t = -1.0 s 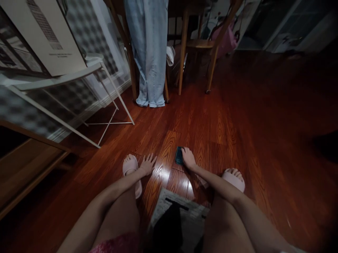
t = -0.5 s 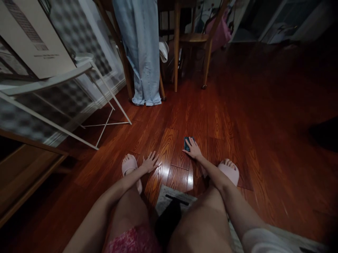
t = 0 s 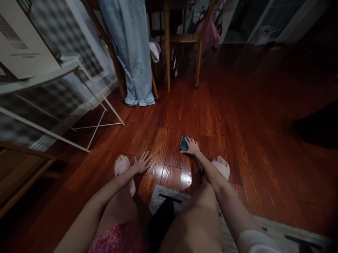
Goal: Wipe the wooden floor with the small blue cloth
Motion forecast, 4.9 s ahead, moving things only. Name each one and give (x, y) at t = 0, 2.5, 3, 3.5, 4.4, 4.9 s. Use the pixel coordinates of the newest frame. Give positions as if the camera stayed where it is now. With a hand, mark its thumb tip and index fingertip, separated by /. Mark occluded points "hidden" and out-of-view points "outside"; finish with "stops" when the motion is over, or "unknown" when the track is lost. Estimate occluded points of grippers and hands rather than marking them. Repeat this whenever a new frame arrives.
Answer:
small blue cloth: (185, 143) (173, 163) (177, 160) (181, 157) (172, 152) (170, 162)
left hand: (151, 165)/(152, 155) (154, 164)/(153, 154) (144, 177)/(151, 165) unknown
right hand: (180, 150)/(184, 138) (177, 169)/(169, 167) unknown

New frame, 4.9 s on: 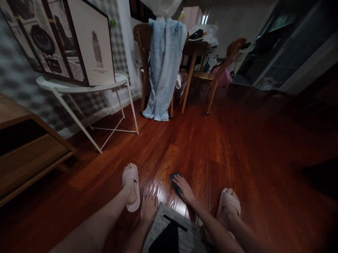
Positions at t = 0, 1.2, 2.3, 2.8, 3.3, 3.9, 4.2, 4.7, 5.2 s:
small blue cloth: (176, 181) (189, 182) (157, 156) (197, 160) (184, 180) (203, 178) (169, 185) (209, 181) (189, 176)
right hand: (180, 192)/(173, 179) (186, 192)/(183, 176) (153, 164)/(153, 154) (192, 166)/(191, 157) (180, 188)/(181, 175) (197, 182)/(200, 172) (170, 196)/(164, 180) (202, 182)/(205, 173) (189, 184)/(185, 172)

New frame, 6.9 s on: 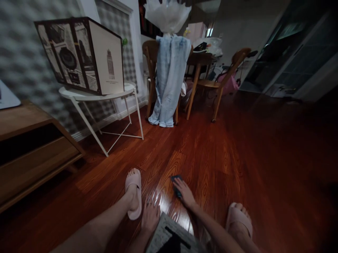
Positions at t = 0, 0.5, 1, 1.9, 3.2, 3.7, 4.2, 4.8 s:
small blue cloth: (177, 185) (194, 192) (217, 189) (216, 195) (179, 198) (206, 199) (192, 198) (209, 193)
right hand: (181, 196)/(172, 184) (189, 202)/(189, 186) (212, 193)/(213, 181) (210, 200)/(212, 188) (180, 214)/(172, 194) (200, 209)/(200, 193) (185, 208)/(185, 193) (210, 203)/(204, 187)

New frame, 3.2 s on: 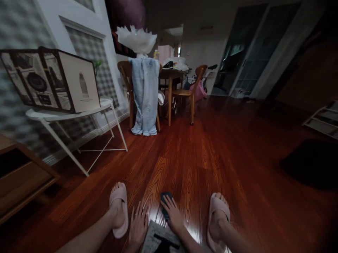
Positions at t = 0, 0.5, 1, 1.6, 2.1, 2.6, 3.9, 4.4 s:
small blue cloth: (166, 202) (191, 197) (179, 199) (193, 190) (180, 201) (207, 192) (160, 196) (192, 197)
right hand: (169, 218)/(159, 200) (187, 208)/(186, 192) (174, 211)/(173, 195) (195, 200)/(189, 186) (175, 213)/(174, 196) (203, 198)/(202, 186) (161, 208)/(155, 192) (186, 204)/(189, 192)

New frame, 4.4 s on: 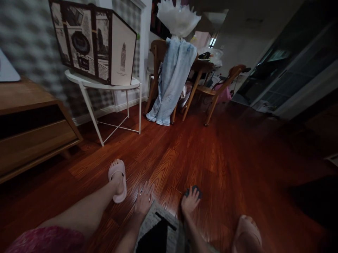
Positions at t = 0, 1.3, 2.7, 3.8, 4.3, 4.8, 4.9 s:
small blue cloth: (194, 192) (187, 183) (183, 181) (171, 187) (168, 193) (202, 190) (196, 191)
right hand: (186, 196)/(191, 186) (184, 187)/(184, 180) (184, 188)/(179, 176) (172, 193)/(167, 183) (169, 202)/(163, 189) (198, 198)/(198, 185) (190, 199)/(190, 186)

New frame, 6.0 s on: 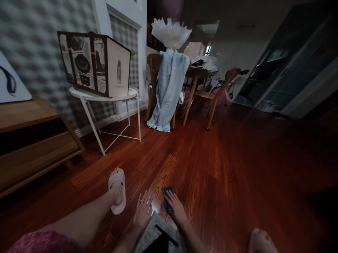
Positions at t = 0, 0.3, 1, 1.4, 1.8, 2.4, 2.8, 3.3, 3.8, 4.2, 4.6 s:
small blue cloth: (168, 197) (209, 196) (198, 193) (194, 201) (182, 192) (181, 199) (195, 192) (179, 198) (204, 195) (198, 203) (177, 194)
right hand: (171, 209)/(162, 196) (207, 205)/(205, 192) (198, 204)/(194, 190) (187, 211)/(189, 197) (183, 204)/(177, 190) (177, 212)/(176, 195) (195, 203)/(192, 189) (174, 211)/(174, 193) (203, 206)/(203, 191) (190, 211)/(194, 198) (181, 206)/(173, 192)

